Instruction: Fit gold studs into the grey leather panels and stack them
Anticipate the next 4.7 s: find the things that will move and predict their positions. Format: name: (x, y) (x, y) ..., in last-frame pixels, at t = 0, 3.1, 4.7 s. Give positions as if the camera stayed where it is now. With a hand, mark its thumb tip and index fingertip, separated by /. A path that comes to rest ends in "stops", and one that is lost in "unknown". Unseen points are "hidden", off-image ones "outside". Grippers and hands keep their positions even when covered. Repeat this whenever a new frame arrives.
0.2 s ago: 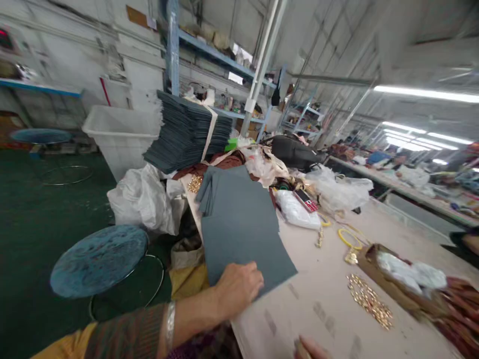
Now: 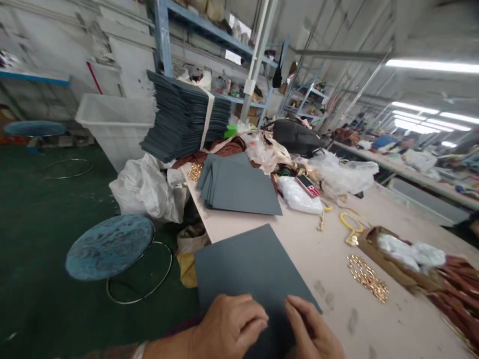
grey leather panel: (253, 284) (326, 321) (327, 320)
left hand: (260, 320)/(262, 327) (259, 321)/(295, 310) (270, 327)/(295, 315)
right hand: (283, 306)/(280, 302) (385, 315)/(374, 312) unknown

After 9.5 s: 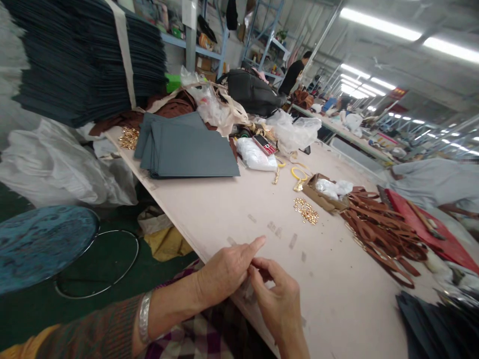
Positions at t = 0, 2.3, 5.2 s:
grey leather panel: hidden (225, 215) (287, 264)
left hand: (249, 263)/(264, 241) (186, 250)/(190, 266) (234, 274)/(257, 256)
right hand: (254, 268)/(248, 264) (225, 230)/(220, 235) (318, 222)/(313, 223)

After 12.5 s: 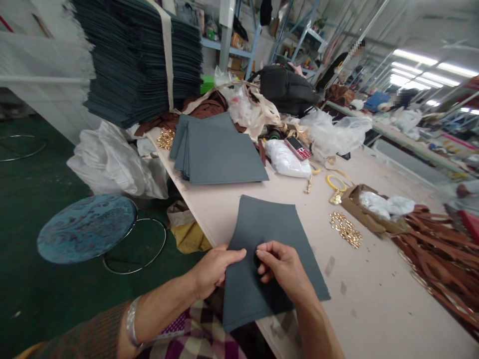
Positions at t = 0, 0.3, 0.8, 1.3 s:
grey leather panel: (269, 259) (272, 263) (273, 270) (273, 272)
left hand: (249, 252)/(247, 257) (253, 253)/(252, 263) (256, 257)/(251, 270) (258, 264)/(259, 271)
right hand: (257, 249)/(257, 253) (258, 250)/(261, 254) (264, 257)/(265, 263) (265, 258)/(267, 263)

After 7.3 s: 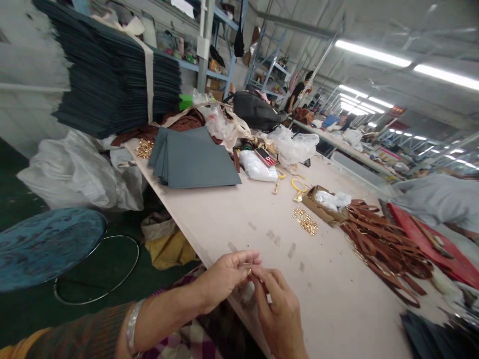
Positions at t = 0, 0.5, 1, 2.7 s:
small gold stud: (250, 270) (254, 281) (258, 282) hidden
left hand: (262, 271)/(261, 256) (263, 279)/(262, 262) (260, 286)/(260, 269) unknown
right hand: (259, 283)/(250, 270) (260, 288)/(250, 279) (259, 290)/(256, 279) unknown

